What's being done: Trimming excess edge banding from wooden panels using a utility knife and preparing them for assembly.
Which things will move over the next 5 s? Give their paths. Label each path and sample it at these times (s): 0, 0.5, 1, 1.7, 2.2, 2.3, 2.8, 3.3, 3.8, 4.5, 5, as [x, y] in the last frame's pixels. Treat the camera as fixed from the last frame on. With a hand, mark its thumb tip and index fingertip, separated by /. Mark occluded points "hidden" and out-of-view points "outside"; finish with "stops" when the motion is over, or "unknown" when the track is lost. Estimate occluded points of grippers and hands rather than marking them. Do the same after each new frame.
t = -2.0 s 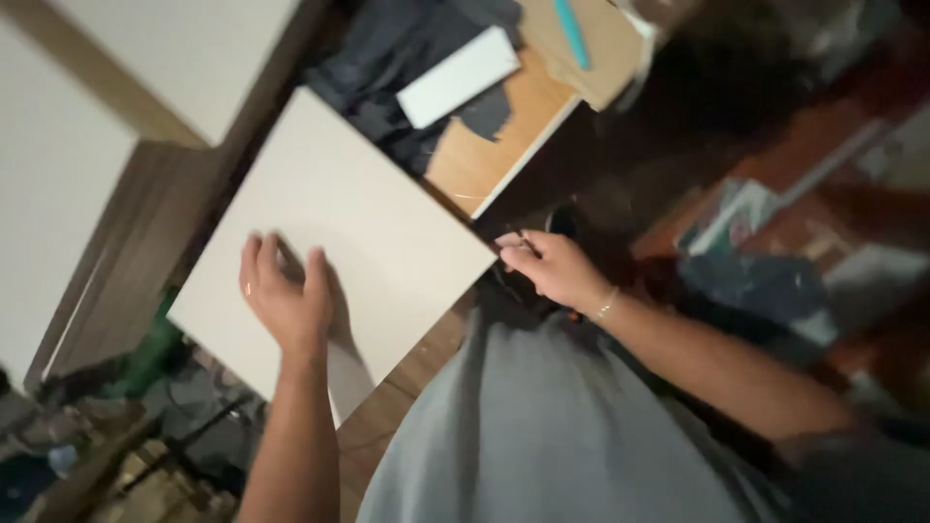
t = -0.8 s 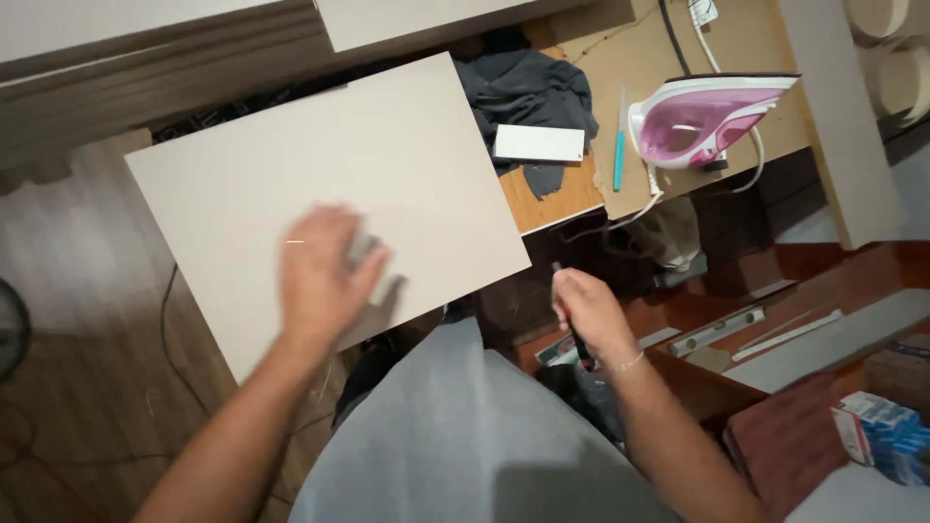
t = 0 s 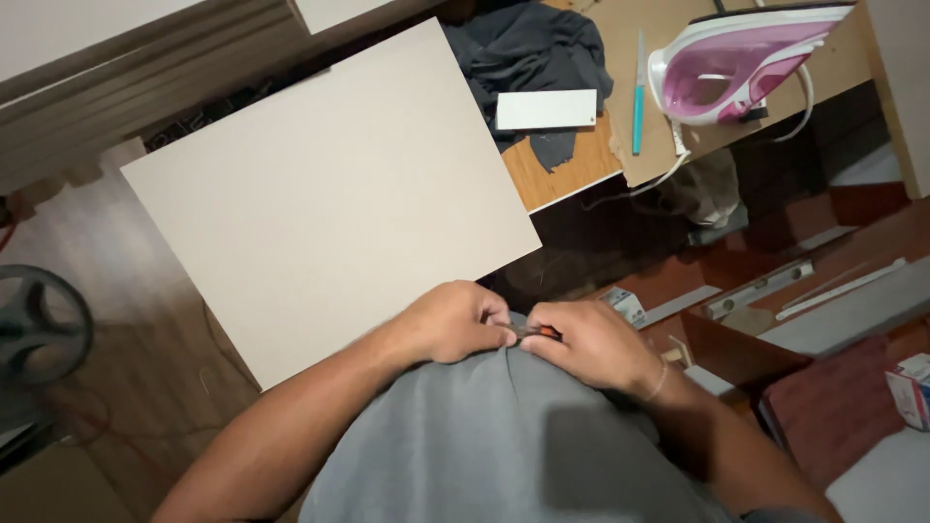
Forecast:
black and orange utility knife: [546, 333] hidden hidden [569, 256] [568, 268] [569, 275] [564, 289] [556, 299] [551, 296] [534, 306] [536, 303]
left hand: [509, 337]/[497, 338] [650, 414]/[670, 397] [583, 236]/[614, 170] [327, 162]/[295, 110] [327, 162]/[295, 108] [327, 161]/[295, 108] [326, 162]/[292, 107] [324, 163]/[288, 108] [325, 162]/[292, 109] [350, 203]/[340, 129] [349, 203]/[339, 132]

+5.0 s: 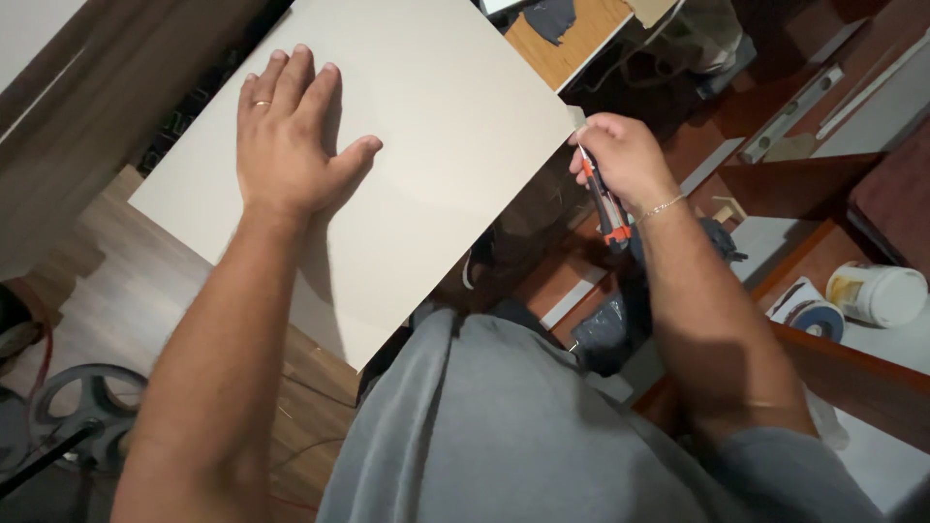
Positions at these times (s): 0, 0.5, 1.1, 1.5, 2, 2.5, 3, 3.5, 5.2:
cream laminated wooden panel: [360, 148] [355, 149] [350, 152] [348, 154] [348, 154] [348, 158] [355, 157] [356, 171] [349, 215]
black and orange utility knife: [597, 180] [580, 205] [569, 213] [552, 234] [530, 256] [511, 278] [498, 297] [485, 307] [397, 407]
left hand: [372, 144]/[332, 69] [372, 146]/[330, 70] [371, 146]/[328, 73] [371, 146]/[328, 74] [371, 144]/[326, 81] [371, 143]/[327, 74] [372, 144]/[325, 81] [384, 219]/[337, 137] [389, 215]/[345, 166]
right hand: [582, 139]/[571, 147] [560, 160]/[549, 170] [551, 169]/[541, 180] [533, 188]/[522, 199] [512, 212]/[501, 223] [491, 231]/[482, 244] [475, 250]/[468, 263] [466, 262]/[457, 273] [374, 363]/[370, 378]

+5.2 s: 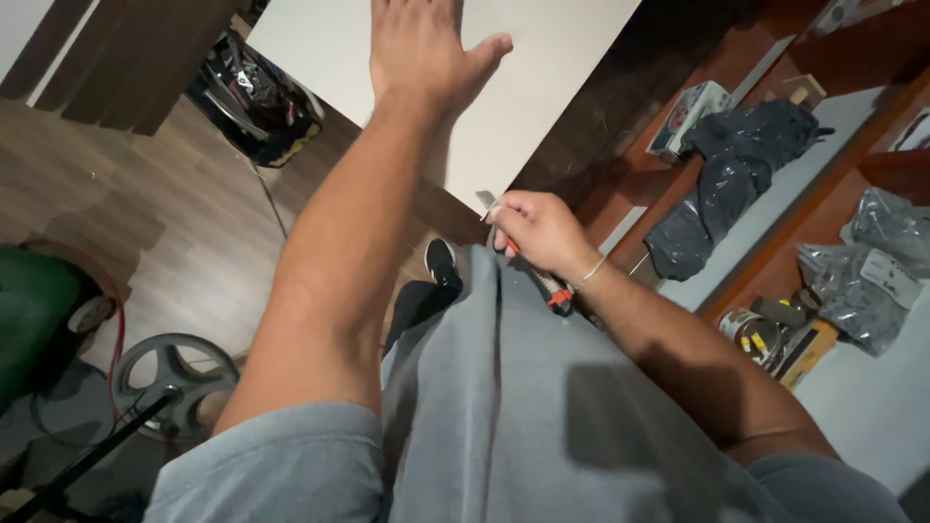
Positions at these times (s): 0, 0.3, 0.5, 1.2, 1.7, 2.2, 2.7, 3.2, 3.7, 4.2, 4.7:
cream laminated wooden panel: [462, 51] [460, 45] [467, 33] outside outside outside outside outside outside outside outside
black and orange utility knife: [523, 259] [467, 289] [486, 282] [716, 19] outside outside outside outside outside outside [723, 12]
left hand: [509, 37]/outside [513, 34]/outside [508, 38]/outside outside outside outside outside outside outside outside outside
right hand: [495, 215]/[492, 232] [465, 284]/[474, 294] [488, 275]/[502, 288] outside outside outside outside outside outside outside outside

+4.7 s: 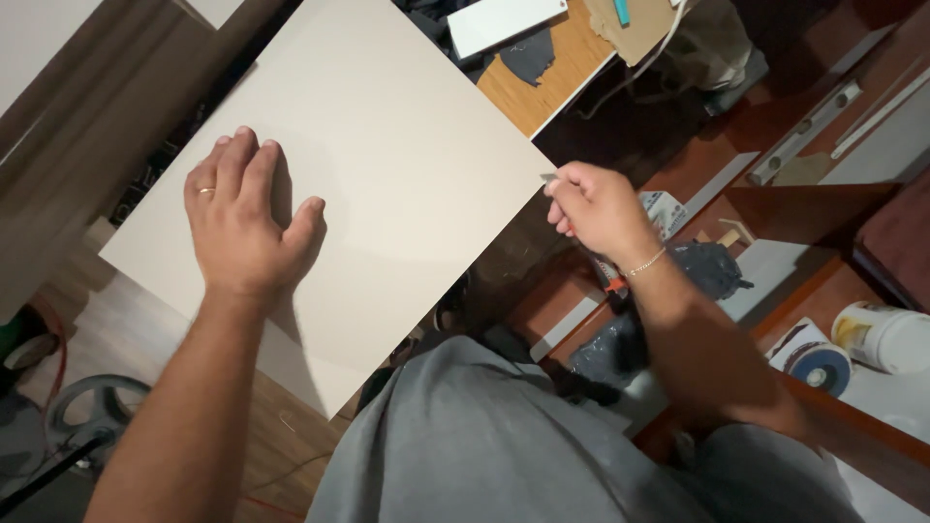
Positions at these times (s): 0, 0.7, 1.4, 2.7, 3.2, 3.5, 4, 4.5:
cream laminated wooden panel: [334, 199] [333, 199] [332, 198] [329, 199] [326, 202] [326, 205] [327, 214] [325, 224]
black and orange utility knife: [586, 238] [585, 236] [551, 275] [532, 285] [493, 326] [475, 349] [469, 352] [476, 338]
right hand: [557, 185]/[547, 194] [559, 180]/[552, 182] [527, 218]/[517, 221] [508, 232]/[498, 240] [474, 273]/[460, 273] [451, 297]/[439, 300] [450, 299]/[437, 303] [464, 282]/[451, 282]

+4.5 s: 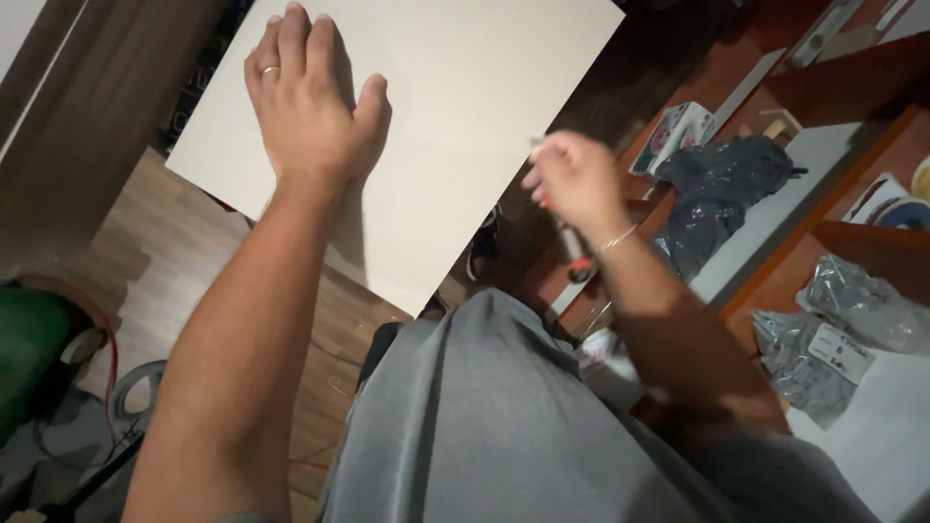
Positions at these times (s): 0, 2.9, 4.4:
cream laminated wooden panel: [395, 105] [393, 136] [415, 90]
black and orange utility knife: [558, 218] [449, 314] [561, 230]
left hand: [375, 84]/[329, 27] [407, 82]/[340, 43] [409, 83]/[329, 18]
right hand: [540, 159]/[525, 163] [446, 322]/[434, 280] [557, 177]/[559, 190]

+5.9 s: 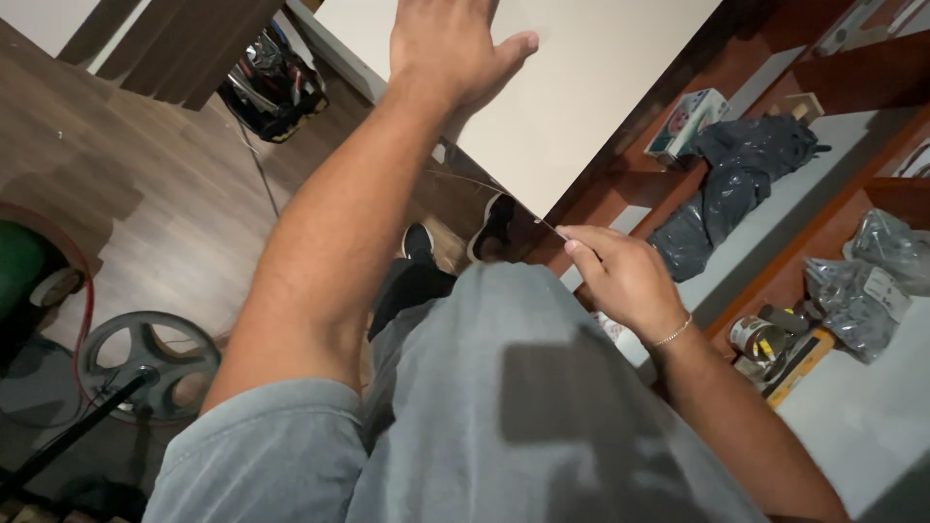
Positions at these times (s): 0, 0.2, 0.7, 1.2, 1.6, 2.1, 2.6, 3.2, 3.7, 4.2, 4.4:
cream laminated wooden panel: [520, 58] [516, 58] [515, 62] [543, 10] outside outside outside outside [529, 8] [546, 24] [609, 9]
black and orange utility knife: [578, 244] [581, 244] [563, 241] [608, 234] [606, 177] outside outside outside outside [826, 14] [859, 2]
left hand: [536, 35]/[483, 8] [534, 36]/[483, 17] [533, 35]/[483, 18] [538, 35]/outside [552, 37]/outside [528, 101]/[483, 42] [520, 206]/[505, 199] [525, 213]/[470, 190] [485, 199]/[431, 186] [517, 193]/[442, 158] [649, 174]/[647, 92]
right hand: [573, 244]/[560, 232] [574, 243]/[562, 231] [555, 239]/[549, 225] [580, 235]/[584, 211] [602, 180]/[582, 147] outside outside outside outside outside outside

